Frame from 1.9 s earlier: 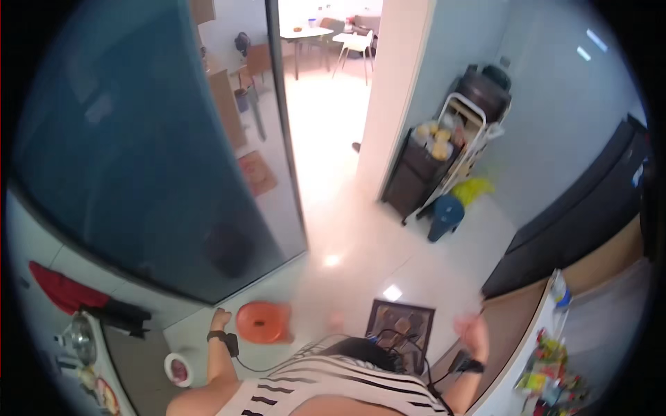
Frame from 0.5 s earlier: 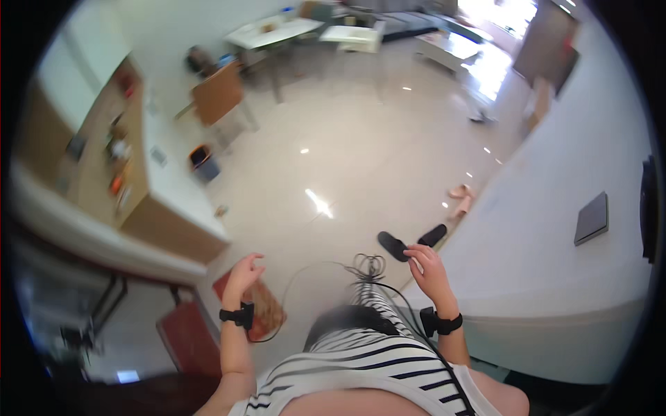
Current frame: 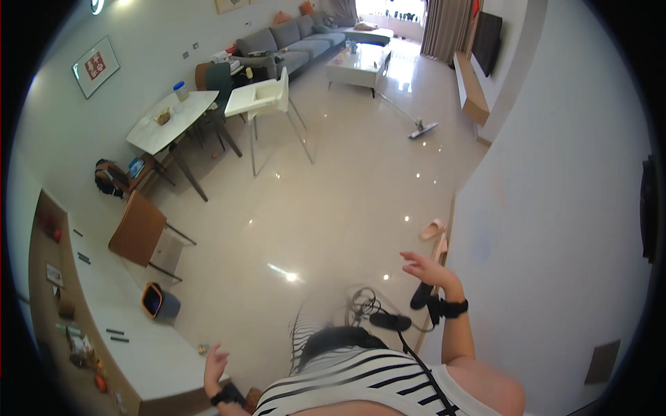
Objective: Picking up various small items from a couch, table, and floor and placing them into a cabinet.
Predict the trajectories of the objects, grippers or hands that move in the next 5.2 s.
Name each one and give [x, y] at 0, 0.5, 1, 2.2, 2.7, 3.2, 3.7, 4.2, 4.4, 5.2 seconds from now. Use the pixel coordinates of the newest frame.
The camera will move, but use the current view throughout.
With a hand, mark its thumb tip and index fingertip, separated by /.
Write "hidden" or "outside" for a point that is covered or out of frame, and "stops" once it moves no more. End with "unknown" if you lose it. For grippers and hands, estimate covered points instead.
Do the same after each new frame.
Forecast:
long pink snack wrapper: hidden hidden hidden [290, 52] [290, 52] [290, 52] [290, 52] [286, 56] [296, 45] [331, 27]
left hand: [228, 360]/[222, 346] [261, 143]/[261, 135] [271, 189]/[271, 189] [303, 109]/[302, 112] [287, 85]/[288, 87] [282, 57]/[282, 59] [283, 60]/[283, 61] [286, 66]/[284, 66] [299, 53]/[298, 54] [300, 43]/[299, 44]
right hand: [407, 267]/[406, 255] [421, 236]/[421, 243] [435, 173]/[438, 176] [397, 76]/[397, 78] [367, 68]/[367, 68] [351, 62]/[352, 66] [331, 40]/[331, 41] [324, 37]/[324, 39] [320, 37]/[321, 38] [334, 31]/[333, 32]

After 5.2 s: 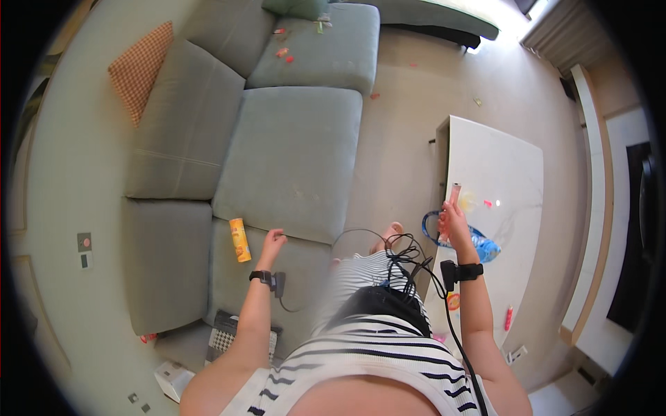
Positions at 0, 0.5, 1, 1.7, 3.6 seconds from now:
long pink snack wrapper: [451, 211] [477, 124] [473, 42] outside outside
red sachet: [281, 31] [281, 31] [281, 31] [281, 31] outside
left hand: [285, 237]/[282, 231] [282, 211]/[279, 208] [303, 122]/[300, 122] [318, 54]/[320, 58] outside
right hand: [446, 200]/[445, 206] [474, 128]/[471, 124] [474, 46]/[475, 48] outside outside/[477, 2]

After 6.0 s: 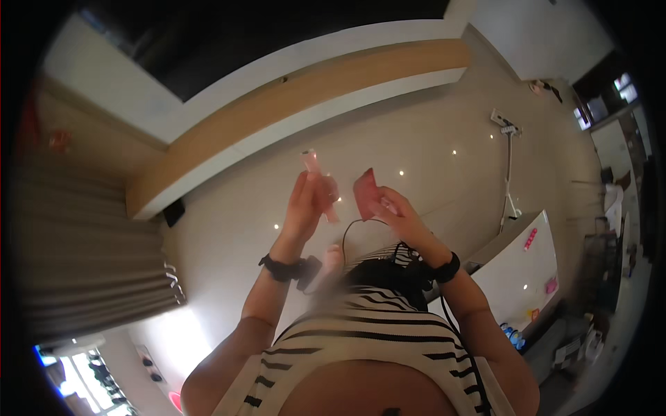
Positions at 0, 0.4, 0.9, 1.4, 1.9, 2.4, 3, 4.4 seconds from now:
long pink snack wrapper: [321, 187] [405, 103] [455, 55] [491, 71] [545, 77] [575, 85] hidden [621, 133]
red sachet: [366, 194] [484, 121] [540, 93] [566, 88] [592, 113] [609, 137] [619, 150] [624, 167]
left hand: [315, 179]/[330, 178] [411, 97]/[404, 95] [461, 54]/[455, 53] [497, 71]/[490, 75] [496, 82]/[495, 87] [577, 86]/[576, 88] [562, 100]/[561, 100] [620, 133]/[620, 133]
right hand: [374, 208]/[366, 204] [485, 128]/[483, 127] [543, 99]/[545, 96] [568, 94]/[570, 92] [592, 115]/[592, 114] [609, 136]/[609, 138] [619, 151]/[620, 153] [625, 168]/[625, 170]

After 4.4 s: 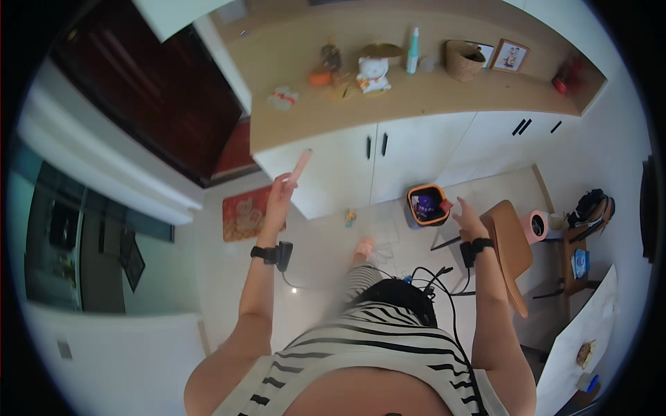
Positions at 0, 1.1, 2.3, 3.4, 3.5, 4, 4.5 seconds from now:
long pink snack wrapper: [296, 174] outside outside hidden hidden hidden hidden
left hand: [292, 185]/[291, 177] [462, 400]/[472, 406] outside unknown
right hand: [454, 212]/[457, 198] outside outside unknown

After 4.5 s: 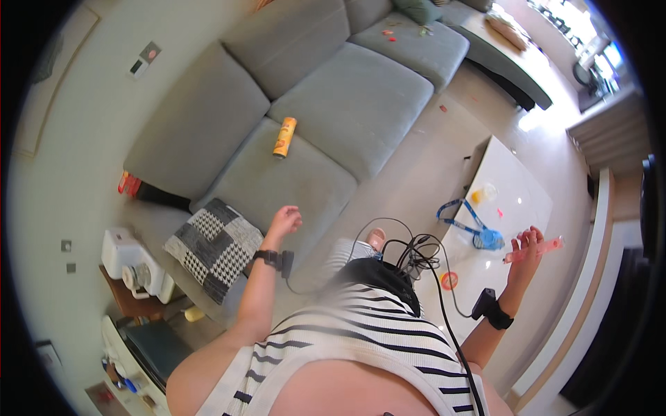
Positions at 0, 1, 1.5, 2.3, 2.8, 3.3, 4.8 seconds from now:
long pink snack wrapper: [533, 250] [472, 178] [435, 188] [482, 291] [535, 203] [559, 127] hidden
yellow chip can: [284, 137] [285, 150] [408, 137] [493, 231] [519, 159] [553, 107] [445, 47]
left hand: [299, 214]/[297, 208] [289, 157]/[279, 154] [401, 159]/[403, 146] [472, 243]/[482, 220] [484, 160]/[494, 149] [460, 83]/[459, 81] [419, 42]/[414, 39]
right hand: [534, 232]/[533, 226] [463, 171]/[462, 174] [428, 186]/[432, 183] [483, 279]/[485, 272] [523, 168]/[524, 162] [564, 118]/[557, 114] [443, 54]/[447, 59]

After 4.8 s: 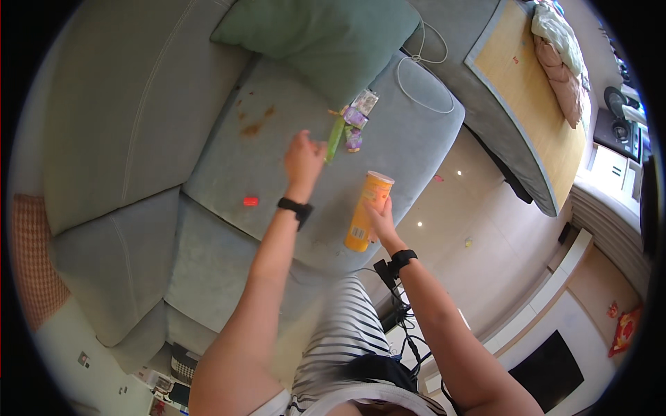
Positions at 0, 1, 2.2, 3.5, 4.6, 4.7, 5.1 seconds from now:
yellow chip can: [368, 211] [431, 245] [468, 274] outside [452, 361] [450, 362] [415, 393]
bunch of green and purple wrappers: [347, 131] [343, 140] [472, 240] outside [462, 354] [460, 356] [421, 389]
small clear packet: [365, 101] [365, 101] [365, 101] hidden [476, 318] [474, 321] [442, 371]
left hand: [314, 145]/[302, 136] [345, 151]/[354, 133] [407, 170]/[413, 150] [392, 373]/[390, 369] [472, 313]/[475, 309] [471, 317]/[474, 313] [438, 367]/[444, 365]
right hand: [366, 202]/[379, 190] [461, 235]/[425, 210] [495, 285]/[459, 245] outside [450, 373]/[460, 356] [449, 373]/[459, 357] [410, 401]/[419, 390]

